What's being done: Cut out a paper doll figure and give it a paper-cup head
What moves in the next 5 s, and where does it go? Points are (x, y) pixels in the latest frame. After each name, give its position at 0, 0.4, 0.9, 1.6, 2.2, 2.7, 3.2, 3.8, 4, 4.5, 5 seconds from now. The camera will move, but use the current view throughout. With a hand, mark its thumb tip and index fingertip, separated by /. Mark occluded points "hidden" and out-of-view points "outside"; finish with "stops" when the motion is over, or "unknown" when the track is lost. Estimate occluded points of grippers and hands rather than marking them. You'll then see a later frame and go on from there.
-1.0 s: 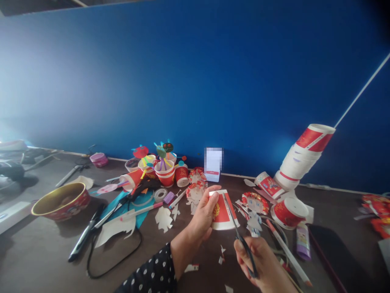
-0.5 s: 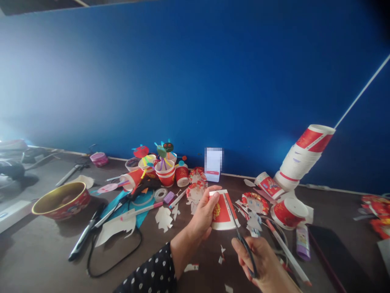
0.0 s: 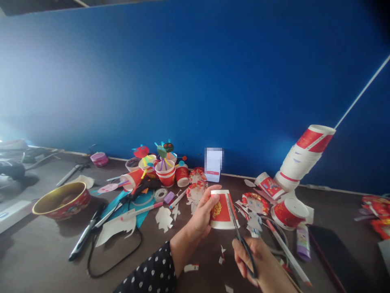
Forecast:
red paper cup with yellow emblem: (222, 209) (211, 196) (216, 199) (217, 201) (210, 197) (213, 198) (214, 200) (215, 203) stops
black-handled scissors: (239, 235) (232, 239) (233, 241) (234, 241) (227, 241) (233, 238) stops
left hand: (219, 195)/(219, 188) (206, 184)/(212, 182) (210, 187)/(211, 182) (211, 189)/(212, 183) (206, 186)/(210, 184) (205, 190)/(211, 182) (207, 187)/(214, 185) (207, 190)/(218, 188) (207, 191)/(216, 187) stops
right hand: (232, 237)/(237, 262) (230, 246)/(233, 266) (224, 247)/(234, 264) (224, 245)/(233, 263) (225, 256)/(234, 270) (235, 246)/(236, 272) (235, 249)/(235, 272) (235, 245)/(235, 270) (236, 246)/(234, 270) (234, 248)/(234, 271) (234, 250)/(232, 273)

